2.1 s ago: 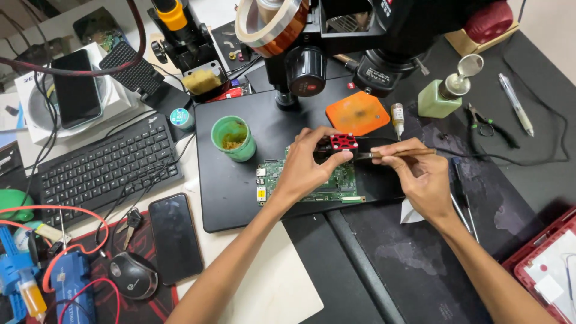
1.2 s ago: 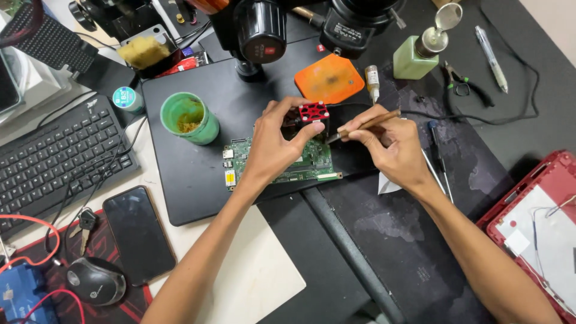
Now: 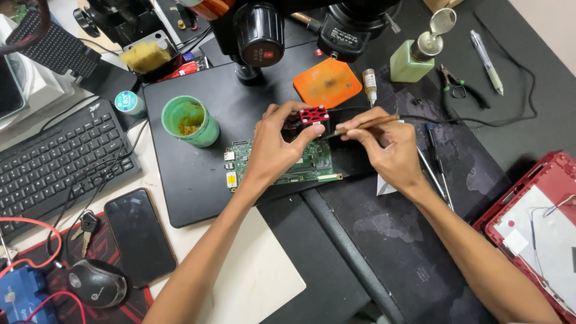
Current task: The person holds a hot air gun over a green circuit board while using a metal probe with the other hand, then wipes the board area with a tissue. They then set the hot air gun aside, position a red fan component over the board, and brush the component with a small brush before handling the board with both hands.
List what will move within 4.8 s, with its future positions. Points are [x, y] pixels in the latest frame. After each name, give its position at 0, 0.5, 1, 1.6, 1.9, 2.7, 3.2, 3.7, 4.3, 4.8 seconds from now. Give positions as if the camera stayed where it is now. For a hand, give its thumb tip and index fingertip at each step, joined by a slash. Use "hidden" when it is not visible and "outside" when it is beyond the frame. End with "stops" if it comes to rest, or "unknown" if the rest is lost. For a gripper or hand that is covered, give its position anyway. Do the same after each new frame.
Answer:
small wooden-handled brush: [364, 126] [419, 107] [434, 139] [432, 167] stops
crumpled white tissue: [385, 185] [385, 185] [385, 185] [411, 173] [341, 163] [318, 155] [317, 159] [332, 150] [333, 152] [339, 154]
right hand: [350, 131]/[346, 128] [401, 120]/[397, 114] [416, 160]/[430, 149] [423, 156]/[432, 158] [341, 151]/[346, 139] [334, 164]/[322, 148] [336, 166]/[319, 149] [339, 164]/[324, 146] [344, 161]/[327, 144] [345, 164]/[327, 149]

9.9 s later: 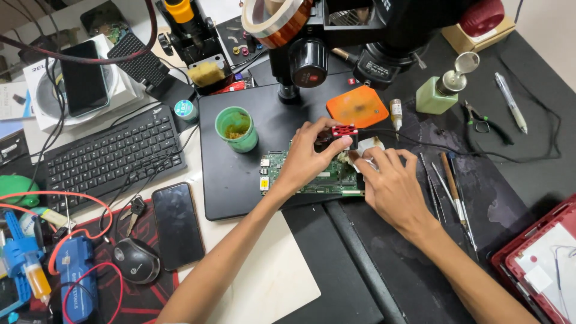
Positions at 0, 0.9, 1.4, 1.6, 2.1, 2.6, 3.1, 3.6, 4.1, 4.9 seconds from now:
small red and black fan module: [344, 132] [343, 133] [344, 134] [344, 132] [346, 134] [344, 131] [345, 129] [348, 116] [344, 108] [344, 111]
crumpled white tissue: [363, 152] [361, 154] [362, 155] [361, 155] [358, 156] [363, 154] [388, 157] [402, 192] [417, 207] [422, 211]
left hand: [349, 143]/[338, 127] [349, 143]/[339, 128] [349, 142]/[339, 127] [350, 143]/[340, 127] [351, 143]/[340, 127] [348, 142]/[338, 126] [350, 142]/[338, 124] [352, 133]/[347, 102] [339, 126]/[332, 96] [321, 108]/[318, 108]
right hand: [367, 178]/[356, 161] [366, 180]/[356, 163] [365, 177]/[355, 163] [363, 182]/[352, 165] [362, 183]/[346, 165] [370, 177]/[356, 162] [396, 172]/[386, 159] [406, 204]/[401, 195] [425, 207]/[420, 198] [342, 131]/[352, 92]

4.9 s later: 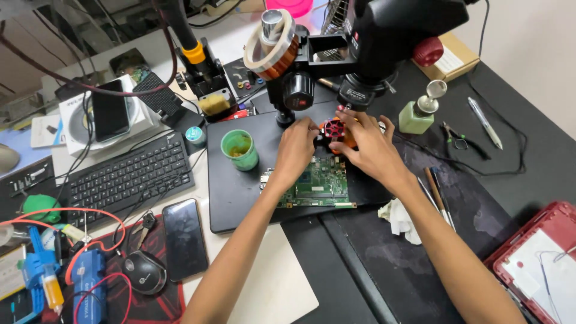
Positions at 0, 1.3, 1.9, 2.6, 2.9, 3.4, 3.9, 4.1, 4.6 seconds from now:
left hand: [315, 129]/[312, 129] [328, 127]/[318, 116] [333, 142]/[333, 113] [335, 138]/[333, 111] [340, 138]/[338, 112] [344, 128]/[339, 111] [341, 126]/[342, 112] [342, 127]/[341, 114] [337, 123]/[333, 106]
right hand: [333, 146]/[339, 114] [350, 126]/[347, 117] [353, 125]/[353, 117] [361, 131]/[354, 123] [367, 121]/[367, 112] [365, 127]/[361, 119] [364, 127]/[360, 118] [365, 127]/[359, 118] [357, 123]/[359, 115]

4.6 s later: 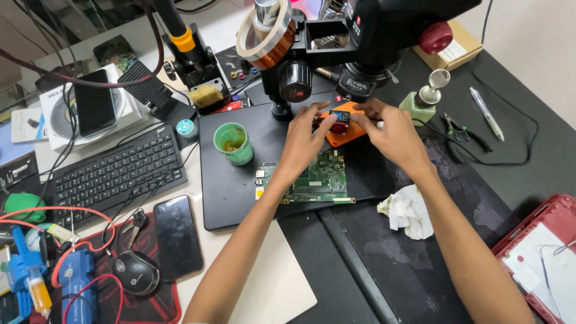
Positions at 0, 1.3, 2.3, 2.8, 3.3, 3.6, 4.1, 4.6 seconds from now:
small red and black fan module: [339, 121] [343, 119] [350, 111] [319, 104] [319, 109] [320, 111] [324, 108] [341, 111]
thin black power cable: [486, 164] [481, 160] [564, 85] [520, 83] [461, 81] stops
pale green pump bottle with metal lid: [419, 107] [419, 107] [419, 107] [419, 107] [401, 104] [402, 108] [406, 110] [410, 113]
left hand: [336, 117]/[331, 99] [333, 129]/[335, 106] [345, 122]/[340, 107] [324, 116]/[309, 109] [323, 116]/[308, 109] [325, 118]/[309, 115] [329, 118]/[315, 113] [344, 134]/[329, 110]
right hand: [356, 117]/[359, 108] [366, 125]/[368, 114] [518, 66]/[514, 64] [427, 72]/[425, 56] [398, 100]/[408, 58] [399, 99]/[409, 54] [370, 106]/[388, 84] [339, 117]/[352, 106]

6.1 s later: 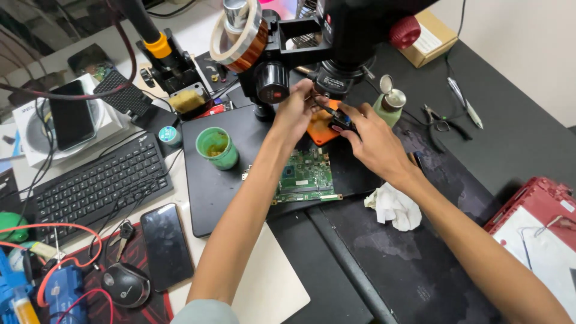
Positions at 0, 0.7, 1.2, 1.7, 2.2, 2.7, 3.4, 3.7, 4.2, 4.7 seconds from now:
small red and black fan module: [341, 120] [340, 125] [327, 130] [325, 128] [324, 129] [323, 127] [323, 130] [323, 123] [325, 138] [325, 138]
thin black power cable: [308, 95] [303, 121] [292, 114] [289, 108] [292, 107] [292, 105] [292, 106] [282, 122] stops
left hand: [310, 81]/[318, 86] [286, 108]/[287, 96] [305, 133]/[304, 121] [306, 128]/[310, 122] [302, 129]/[310, 121] [301, 131]/[310, 120] [305, 136]/[312, 116] [332, 150]/[333, 127] [351, 218]/[343, 210] [330, 232]/[333, 218]
right hand: [343, 134]/[341, 106] [344, 133]/[339, 112] [335, 137]/[333, 109] [346, 131]/[343, 119] [351, 127]/[343, 123] [349, 128]/[345, 120] [347, 132]/[343, 122] [350, 130]/[343, 122] [355, 163]/[352, 153] [354, 219]/[348, 213]

